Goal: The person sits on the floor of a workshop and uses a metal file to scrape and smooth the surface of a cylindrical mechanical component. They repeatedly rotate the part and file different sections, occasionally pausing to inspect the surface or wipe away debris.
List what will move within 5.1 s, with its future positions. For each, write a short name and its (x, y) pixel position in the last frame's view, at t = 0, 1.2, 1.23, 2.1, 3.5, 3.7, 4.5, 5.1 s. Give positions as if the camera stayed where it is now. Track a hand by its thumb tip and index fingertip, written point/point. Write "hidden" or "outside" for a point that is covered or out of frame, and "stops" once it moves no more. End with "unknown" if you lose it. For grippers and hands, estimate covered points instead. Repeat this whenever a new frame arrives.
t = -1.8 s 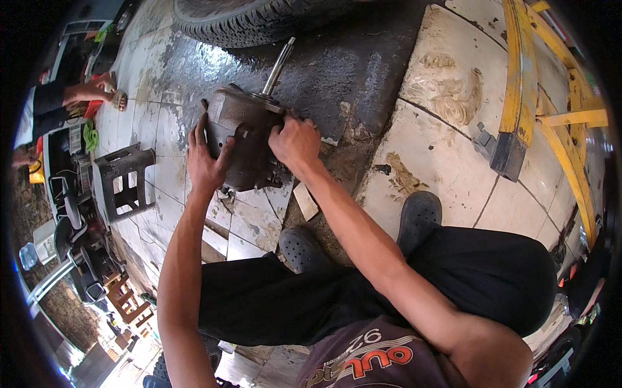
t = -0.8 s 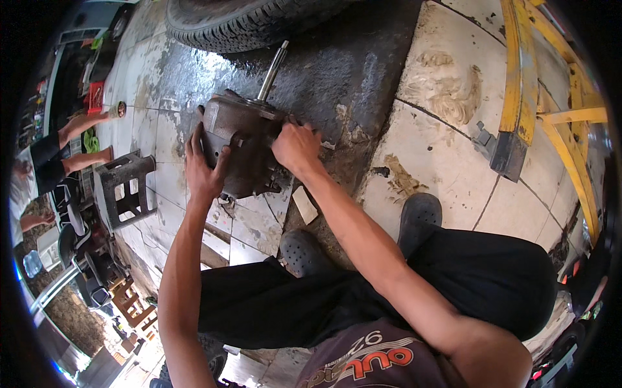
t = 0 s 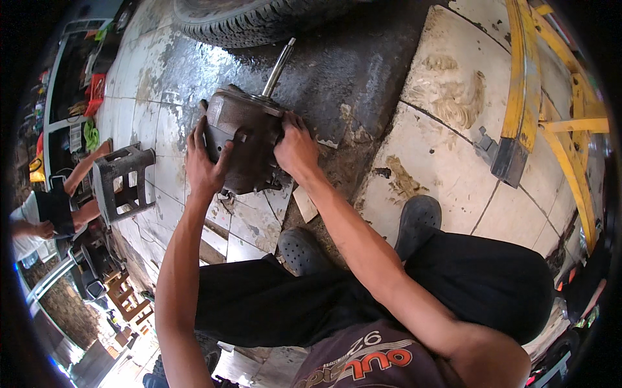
right hand: (285, 140)/(289, 112) (277, 131)/(292, 112) (276, 132)/(292, 112) (286, 127)/(293, 120) (291, 113)/(298, 117) (293, 111)/(297, 118) (289, 114)/(298, 116) (284, 117)/(290, 110)

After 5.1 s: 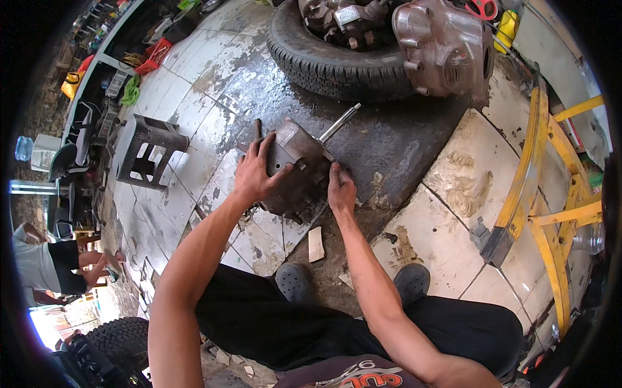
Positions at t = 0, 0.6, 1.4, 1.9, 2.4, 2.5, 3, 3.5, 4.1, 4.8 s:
folded brown abrasive piece: hidden (330, 176) (337, 177) (349, 170) (341, 175) (342, 173) (340, 173) (337, 174) (336, 167) (342, 173)
right hand: (331, 164)/(334, 161) (322, 169)/(336, 163) (328, 185)/(339, 162) (344, 168)/(348, 162) (336, 177)/(340, 165) (338, 175)/(341, 163) (337, 173)/(341, 163) (335, 177)/(340, 167) (335, 172)/(338, 167) (335, 179)/(338, 175)

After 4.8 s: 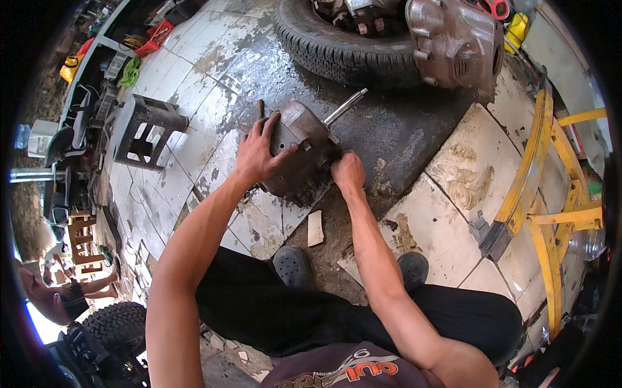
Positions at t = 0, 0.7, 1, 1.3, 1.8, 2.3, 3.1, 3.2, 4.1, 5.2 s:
folded brown abrasive piece: (344, 158) (349, 163) (333, 160) hidden hidden hidden hidden hidden (336, 150) (389, 185)
left hand: (296, 148)/(276, 114) (293, 146)/(276, 112) (289, 145)/(273, 110) (285, 147)/(270, 112) (287, 145)/(269, 112) (291, 147)/(274, 111) (293, 147)/(275, 112) (297, 147)/(278, 112) (293, 142)/(278, 107) (340, 179)/(339, 158)
right hand: (338, 164)/(341, 160) (346, 160)/(352, 150) (332, 163)/(338, 148) (325, 162)/(327, 151) (319, 150)/(335, 145) (309, 138)/(336, 145) (333, 137)/(333, 150) (333, 143)/(337, 148) (329, 145)/(341, 147) (408, 181)/(400, 180)

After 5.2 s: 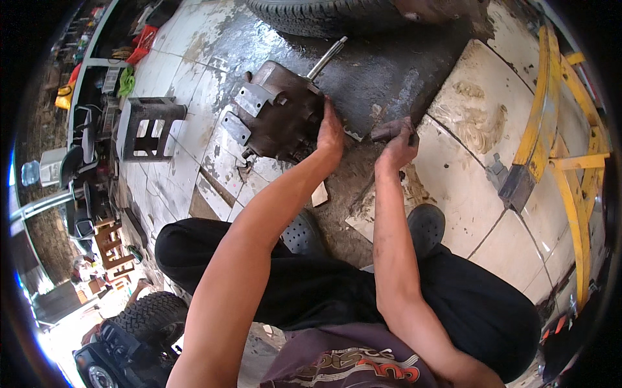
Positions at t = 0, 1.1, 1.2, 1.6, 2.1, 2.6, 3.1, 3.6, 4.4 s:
brown metal gearbox housing with shaft: (280, 113) (287, 109) (287, 109) (291, 106) (285, 107) (288, 107) (286, 113) (282, 110) (278, 112)
folded brown abrasive piece: (389, 130) (380, 132) (381, 135) (322, 165) (320, 162) (319, 162) (335, 128) (338, 108) (362, 131)
left hand: (337, 132)/(334, 111) (356, 149)/(356, 129) (351, 157)/(353, 146) (261, 128)/(251, 119) (250, 109)/(238, 111) (250, 109)/(241, 115) (253, 119)/(251, 134) (262, 124)/(262, 138) (314, 137)/(311, 113)
right hand: (408, 124)/(400, 123) (394, 120)/(386, 120) (388, 123)/(383, 122) (305, 139)/(317, 148) (306, 136)/(311, 139) (308, 133)/(318, 131) (326, 124)/(332, 120) (326, 113)/(336, 113) (353, 131)/(360, 130)

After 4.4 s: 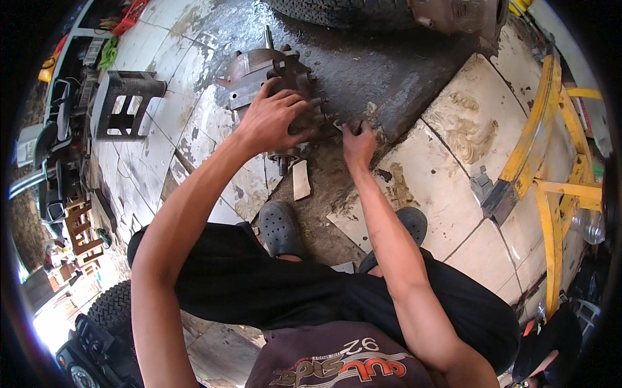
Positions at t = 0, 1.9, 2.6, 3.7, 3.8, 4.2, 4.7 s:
brown metal gearbox housing with shaft: (272, 99) (271, 95) (286, 96) (276, 99) (276, 98) (280, 99) (280, 96)
folded brown abrasive piece: (354, 127) (319, 146) (312, 146) (314, 145) (312, 148) (320, 140) (323, 136)
left hand: (307, 129)/(307, 103) (308, 129)/(313, 110) (295, 135)/(299, 118) (304, 119)/(296, 103) stops
right hand: (345, 126)/(351, 126) (316, 150)/(341, 125) (307, 156)/(333, 129) (315, 154)/(337, 126) (313, 155)/(333, 128) (318, 150)/(341, 124) (320, 150)/(344, 120)

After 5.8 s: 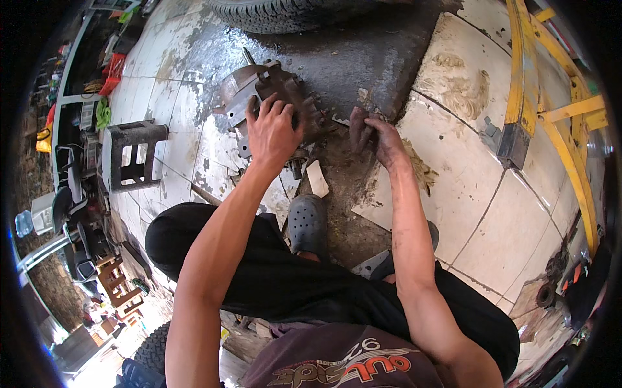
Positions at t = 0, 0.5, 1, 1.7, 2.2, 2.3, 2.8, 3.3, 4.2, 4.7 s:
folded brown abrasive piece: (359, 130) (358, 122) (360, 119) (358, 133) (342, 143) (343, 141) (320, 141) (320, 140) (325, 136) (326, 137)
left hand: (301, 117)/(290, 108) (318, 110)/(308, 97) (343, 103)/(339, 94) (334, 116)/(333, 101) (274, 93)/(247, 76) (280, 92)/(253, 73) (267, 99)/(244, 80) unknown
right hand: (368, 117)/(362, 116) (367, 110)/(361, 109) (376, 97)/(361, 96) (353, 122)/(344, 116) (339, 131)/(336, 134) (342, 127)/(340, 130) (325, 128)/(318, 132) (327, 125)/(320, 137) (330, 119)/(325, 129) (331, 121)/(333, 130)

